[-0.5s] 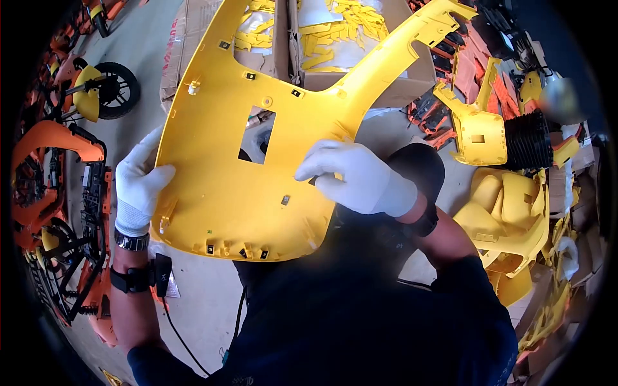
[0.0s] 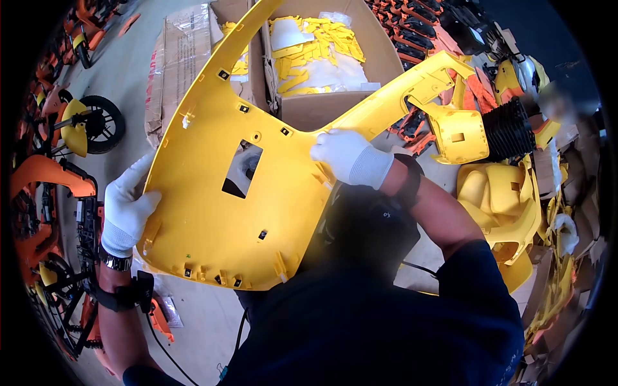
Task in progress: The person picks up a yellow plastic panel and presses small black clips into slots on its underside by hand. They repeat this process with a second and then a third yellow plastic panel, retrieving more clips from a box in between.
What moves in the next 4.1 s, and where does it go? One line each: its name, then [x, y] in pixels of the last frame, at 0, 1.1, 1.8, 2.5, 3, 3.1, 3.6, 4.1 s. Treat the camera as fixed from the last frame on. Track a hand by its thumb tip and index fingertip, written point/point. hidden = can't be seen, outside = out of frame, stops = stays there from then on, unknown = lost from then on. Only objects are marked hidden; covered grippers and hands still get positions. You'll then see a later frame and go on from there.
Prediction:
large yellow plastic panel: [235, 203] [236, 201] [246, 196] [240, 200] [254, 194] [255, 194] [246, 185] [195, 165]
left hand: [152, 198]/[159, 153] [150, 195]/[163, 148] [151, 193]/[162, 155] [154, 192]/[163, 155] [158, 192]/[162, 160] [159, 192]/[159, 160] [147, 189]/[150, 151] [111, 198]/[103, 158]
right hand: [328, 158]/[321, 155] [322, 136]/[320, 137] [324, 144]/[323, 141] [329, 139]/[321, 134] [328, 146]/[329, 147] [330, 147]/[330, 148] [346, 107]/[336, 105] [357, 146]/[348, 142]

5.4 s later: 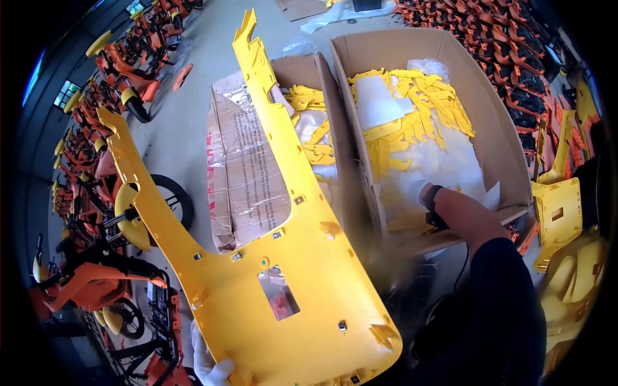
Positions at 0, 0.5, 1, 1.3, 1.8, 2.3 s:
large yellow plastic panel: [295, 314] [309, 351] outside outside outside outside
small curved yellow trim piece: hidden [430, 115] [506, 293] [492, 358] outside outside
left hand: [220, 355]/[203, 333] outside/[218, 346] outside outside unknown
right hand: [401, 188]/[397, 182] [425, 144]/[406, 126] [493, 327]/[465, 286] outside/[460, 347] outside outside

